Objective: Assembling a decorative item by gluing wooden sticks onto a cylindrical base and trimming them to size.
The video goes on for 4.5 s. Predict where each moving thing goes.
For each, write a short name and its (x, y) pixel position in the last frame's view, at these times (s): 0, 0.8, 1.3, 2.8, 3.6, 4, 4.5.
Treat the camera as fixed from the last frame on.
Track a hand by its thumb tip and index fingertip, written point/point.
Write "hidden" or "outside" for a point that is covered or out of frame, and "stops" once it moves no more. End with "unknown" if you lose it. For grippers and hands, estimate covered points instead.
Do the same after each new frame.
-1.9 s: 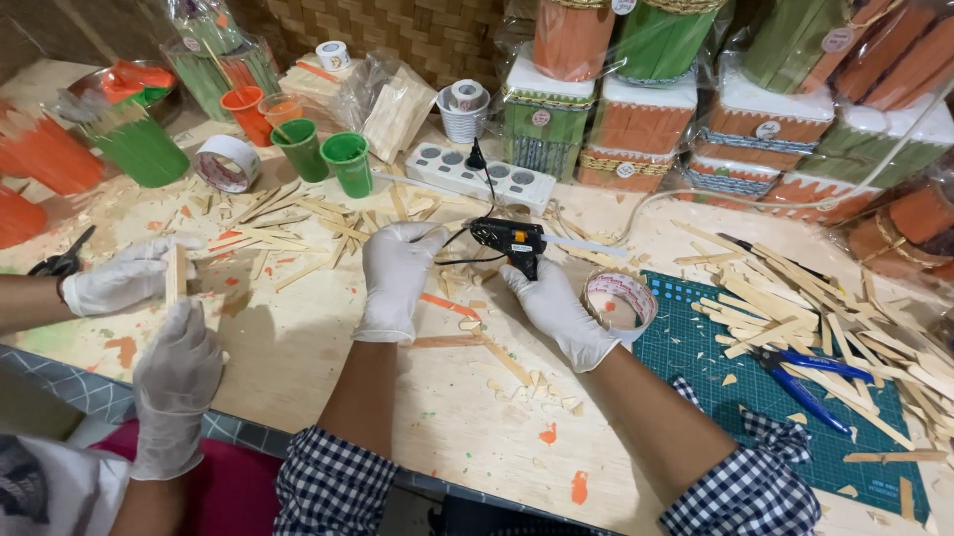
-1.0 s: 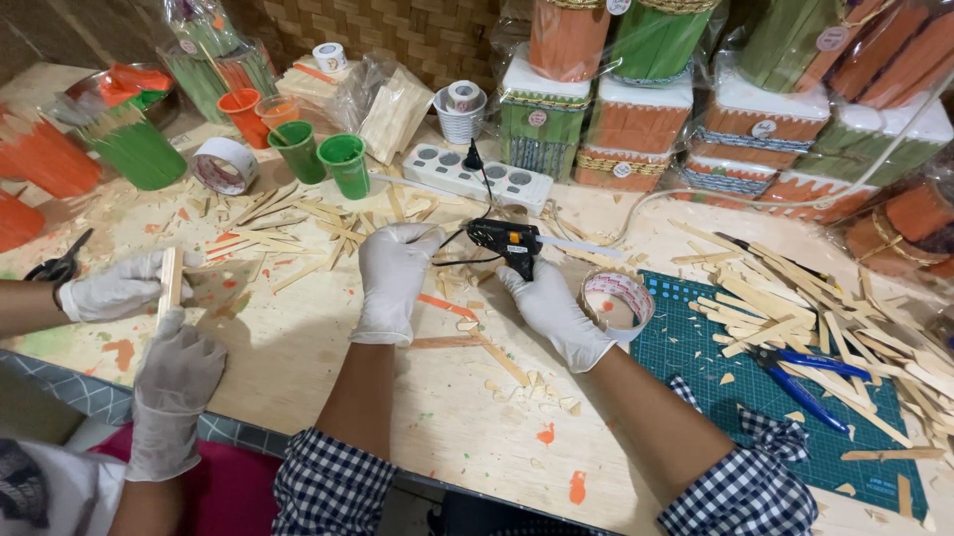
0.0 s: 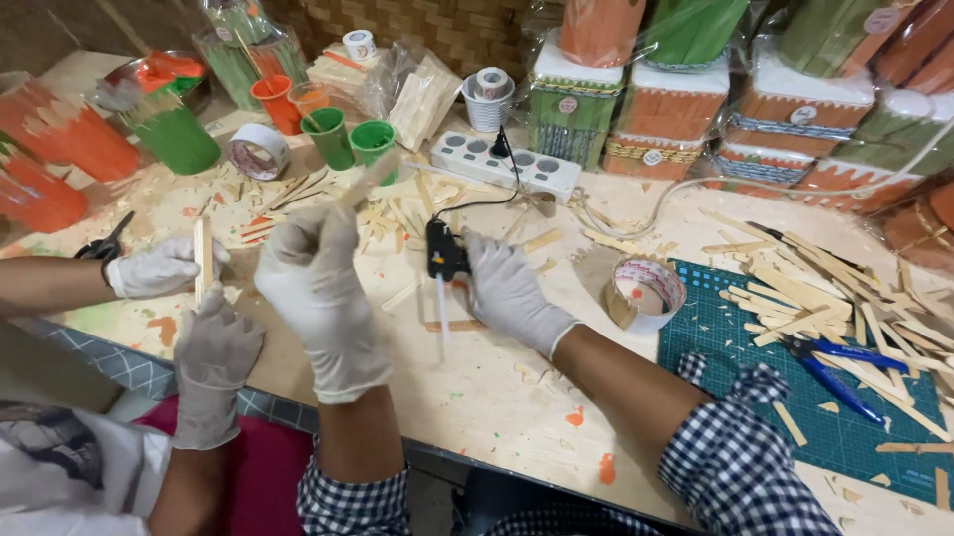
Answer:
black hot glue gun: (443, 250) (473, 248) stops
tape roll covered with wooden sticks: (644, 293) (644, 293) (644, 293) (687, 294) (704, 300) stops
short pointed wooden stick: (367, 182) (687, 305) (765, 285) (724, 280) (719, 286) (709, 288) (712, 293)
left hand: (354, 186)/(350, 204) (665, 290)/(659, 291) (728, 258)/(737, 236) (718, 310)/(709, 282) (736, 296)/(729, 298) (724, 303)/(711, 298) (736, 306)/(724, 307)
right hand: (457, 276)/(465, 230) (718, 316)/(709, 317) (780, 307)/(773, 300) (739, 309)/(751, 299) (737, 305)/(748, 302) (730, 307)/(739, 303) (729, 310)/(745, 302)

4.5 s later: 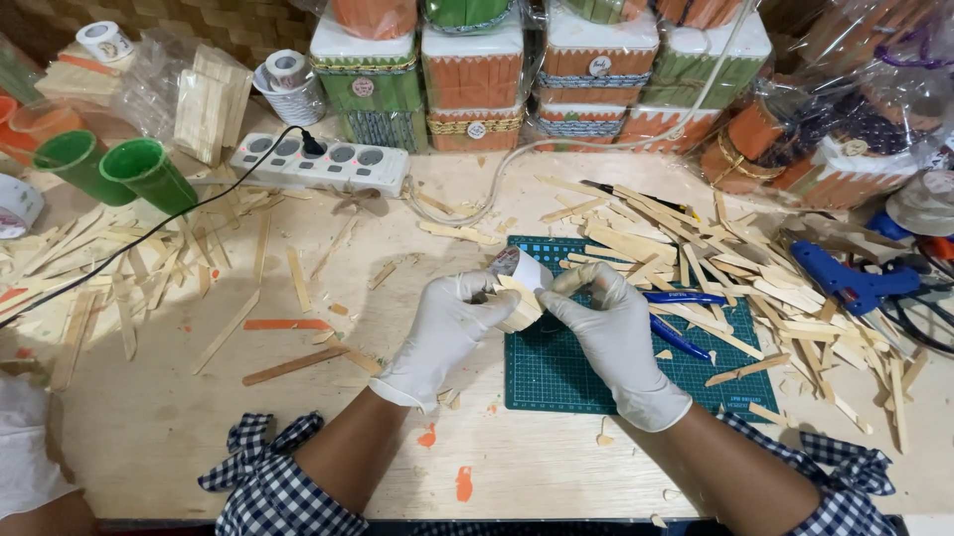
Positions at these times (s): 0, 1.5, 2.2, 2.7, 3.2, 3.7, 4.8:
tape roll covered with wooden sticks: (516, 290) (539, 256) (495, 262) (518, 276) (516, 280) (514, 275) (525, 284)
left hand: (534, 297)/(523, 300) (541, 340)/(485, 206) (540, 313)/(478, 237) (542, 334)/(503, 240) (532, 340)/(502, 242) (518, 332)/(500, 249) (522, 308)/(509, 298)
right hand: (539, 296)/(551, 285) (579, 269)/(557, 263) (494, 350)/(537, 242) (500, 339)/(519, 259) (508, 337)/(542, 262) (511, 328)/(535, 263) (511, 334)/(544, 261)

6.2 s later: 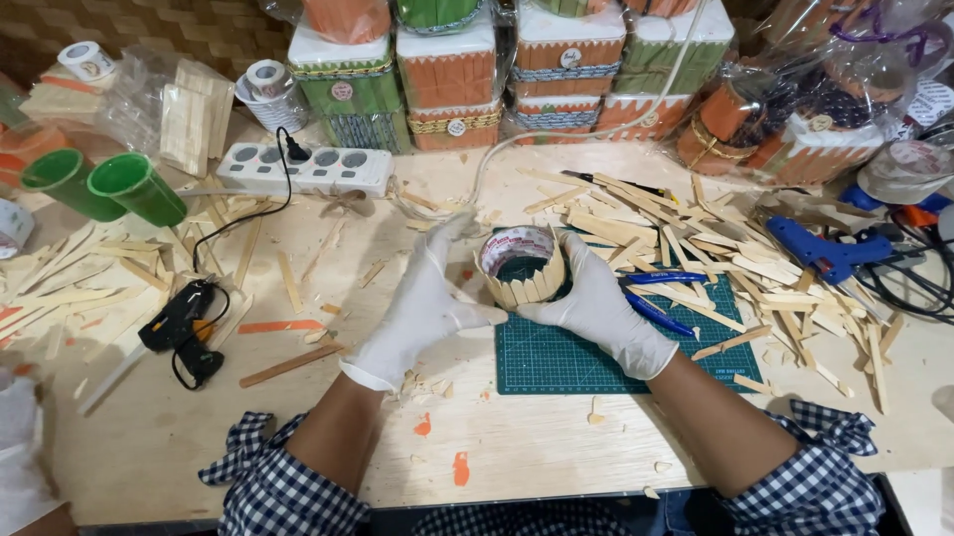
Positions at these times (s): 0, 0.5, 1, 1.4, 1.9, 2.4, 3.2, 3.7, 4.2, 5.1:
tape roll covered with wooden sticks: (522, 266) (509, 264) (528, 304) (522, 291) (541, 253) (449, 310) (430, 291) stops
left hand: (509, 327)/(474, 217) (509, 311)/(497, 237) (482, 257)/(502, 272) (476, 279)/(486, 274) (493, 302)/(480, 260) (367, 221)/(347, 206) (550, 346)/(573, 344) (543, 358)/(568, 344) (552, 341)/(575, 338) (550, 342)/(572, 333)
right hand: (513, 311)/(535, 238) (504, 321)/(531, 228) (559, 346)/(522, 241) (551, 311)/(527, 230) (522, 293)/(549, 208) (462, 351)/(445, 253) (621, 262)/(622, 250) (623, 270)/(631, 272) (607, 261)/(619, 252) (626, 238)/(634, 235)

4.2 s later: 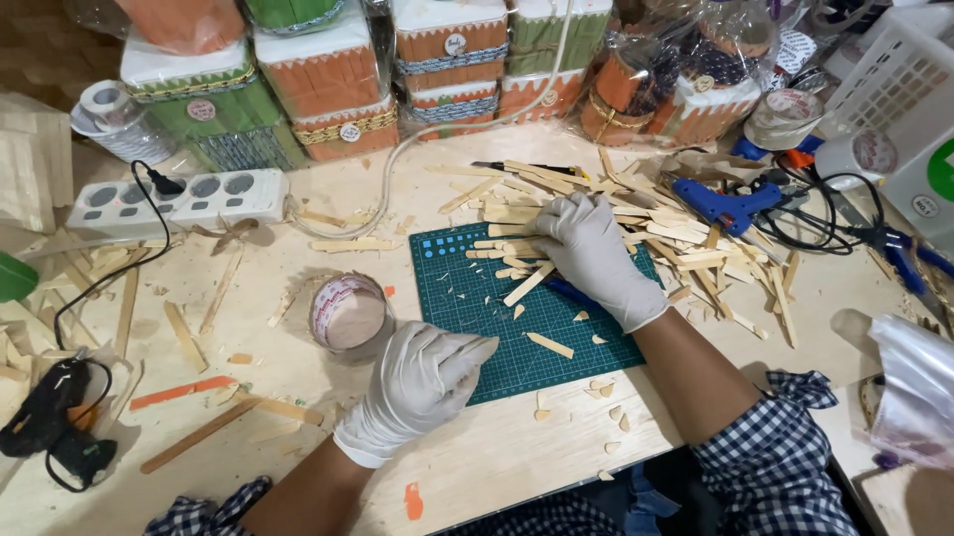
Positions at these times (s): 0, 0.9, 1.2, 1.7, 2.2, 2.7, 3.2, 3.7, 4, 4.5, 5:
wooden craft stick: hidden hidden hidden (503, 250) (450, 322) (444, 299) (428, 297) (437, 300) (441, 302) stops
blue-handled cutting pliers: (569, 292) (569, 292) (569, 292) (569, 292) (569, 292) (566, 274) (468, 294) (464, 299) (463, 296) (468, 298) (475, 304)
left hand: (476, 355)/(500, 345) (474, 355)/(497, 340) (470, 351)/(495, 338) (457, 322)/(459, 285) (462, 324)/(461, 305) (443, 315)/(462, 313) (433, 311)/(452, 306) (439, 314)/(457, 306) (443, 317)/(458, 287) (446, 319)/(463, 307) (447, 324)/(456, 298)
right hand: (528, 250)/(538, 239) (542, 223)/(549, 220) (530, 234)/(542, 227) (498, 262)/(504, 253) (542, 268)/(550, 253) (569, 279)/(583, 248) (461, 275)/(469, 262) (489, 322)/(479, 304) (488, 318)/(477, 305) (487, 317)/(478, 299) (485, 320)/(483, 309)

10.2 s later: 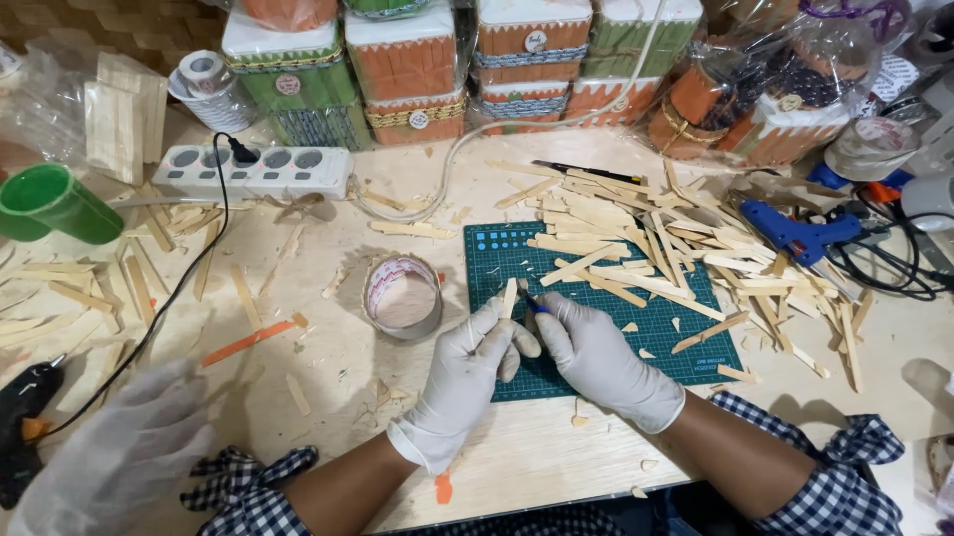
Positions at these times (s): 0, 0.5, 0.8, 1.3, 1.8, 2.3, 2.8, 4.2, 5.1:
blue-handled cutting pliers: (535, 307) (553, 293) (542, 308) (533, 312) (533, 311) (531, 311) (532, 315) (532, 317) (540, 322)
left hand: (508, 323)/(516, 290) (506, 300)/(541, 325) (498, 303)/(510, 291) (504, 312)/(507, 295) (507, 311)/(508, 295) (512, 310)/(508, 292) stops
right hand: (541, 314)/(533, 317) (559, 297)/(544, 316) (549, 311)/(534, 312) (539, 319)/(530, 315) (540, 319)/(527, 313) (541, 317)/(527, 316) (535, 316)/(523, 314) (542, 323)/(525, 330) (529, 326)/(545, 321)

